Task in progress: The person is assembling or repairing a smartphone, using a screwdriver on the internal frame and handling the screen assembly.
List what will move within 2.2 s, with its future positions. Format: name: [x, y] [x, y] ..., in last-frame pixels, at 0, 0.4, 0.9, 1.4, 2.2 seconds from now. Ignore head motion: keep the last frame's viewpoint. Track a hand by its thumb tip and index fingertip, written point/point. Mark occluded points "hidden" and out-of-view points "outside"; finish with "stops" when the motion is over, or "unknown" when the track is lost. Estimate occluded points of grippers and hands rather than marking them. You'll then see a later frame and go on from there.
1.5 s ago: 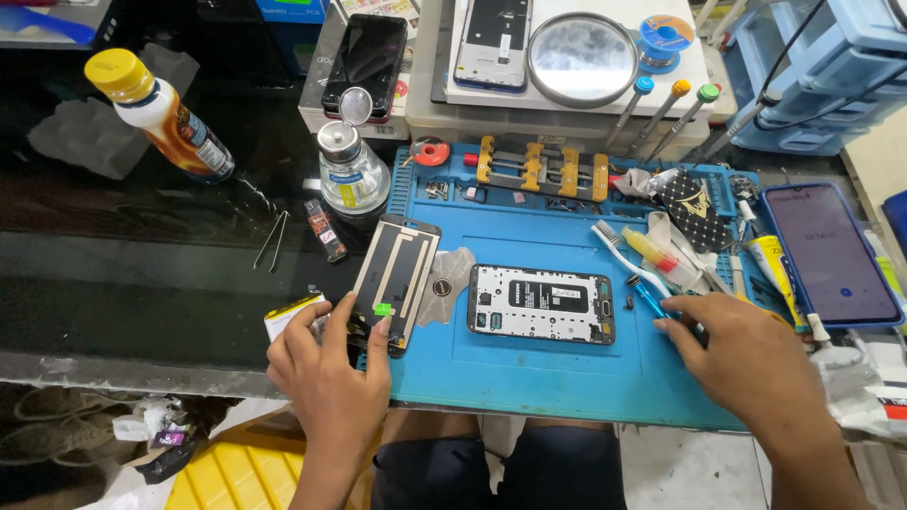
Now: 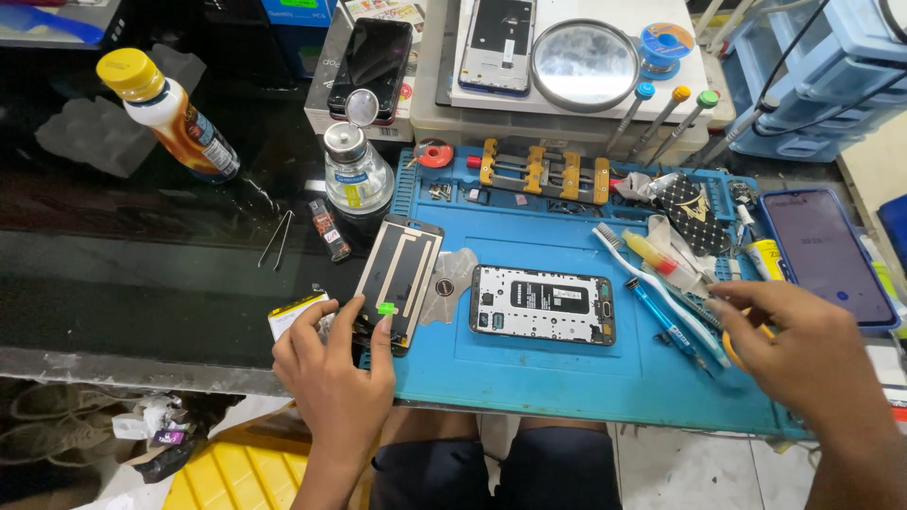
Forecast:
right hand: [716, 314]/[713, 291] [733, 299]/[733, 284] [722, 287]/[723, 267] [718, 289]/[715, 266] [793, 237]/[801, 204]

